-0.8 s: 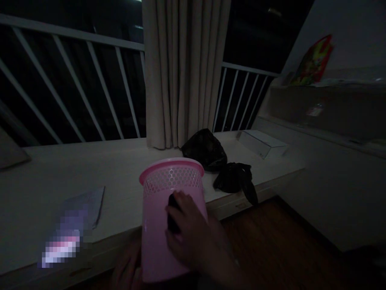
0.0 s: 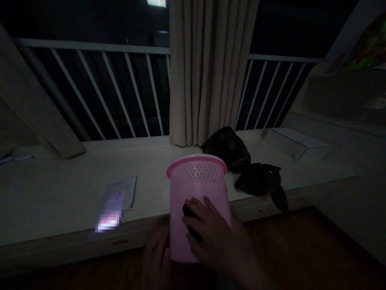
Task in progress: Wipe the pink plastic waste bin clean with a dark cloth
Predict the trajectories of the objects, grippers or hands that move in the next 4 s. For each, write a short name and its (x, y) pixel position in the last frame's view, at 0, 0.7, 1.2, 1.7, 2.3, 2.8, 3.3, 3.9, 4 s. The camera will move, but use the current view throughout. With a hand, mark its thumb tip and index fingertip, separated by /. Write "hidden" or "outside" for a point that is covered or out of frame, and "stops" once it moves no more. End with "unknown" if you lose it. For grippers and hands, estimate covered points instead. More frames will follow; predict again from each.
dark cloth: (192, 220) (210, 197) (203, 201) stops
white printed paper: (119, 196) (119, 196) (119, 196) (85, 188) (59, 201) (55, 188) (82, 190) (116, 195) (117, 196)
left hand: (167, 250)/(170, 232) (167, 248)/(170, 234) (93, 211)/(92, 217) (62, 201)/(59, 201) (34, 213)/(22, 213) (39, 202)/(28, 197) (69, 215)/(63, 207) (91, 208)/(88, 203) (93, 210)/(92, 207)
right hand: (192, 233)/(180, 221) (204, 202)/(198, 193) (198, 208)/(193, 198) stops

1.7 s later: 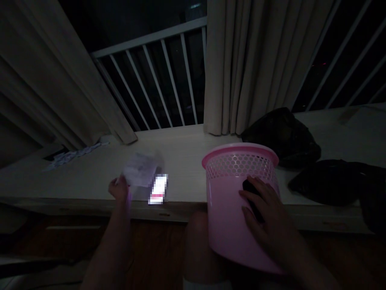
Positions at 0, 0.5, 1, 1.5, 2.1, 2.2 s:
white printed paper: (140, 169) (125, 178) (122, 167) (138, 170) (161, 177) (162, 178)
left hand: (128, 177)/(126, 177) (113, 183)/(108, 181) (115, 176)/(109, 172) (132, 188)/(128, 182) (145, 185)/(143, 181) (146, 187)/(145, 184)

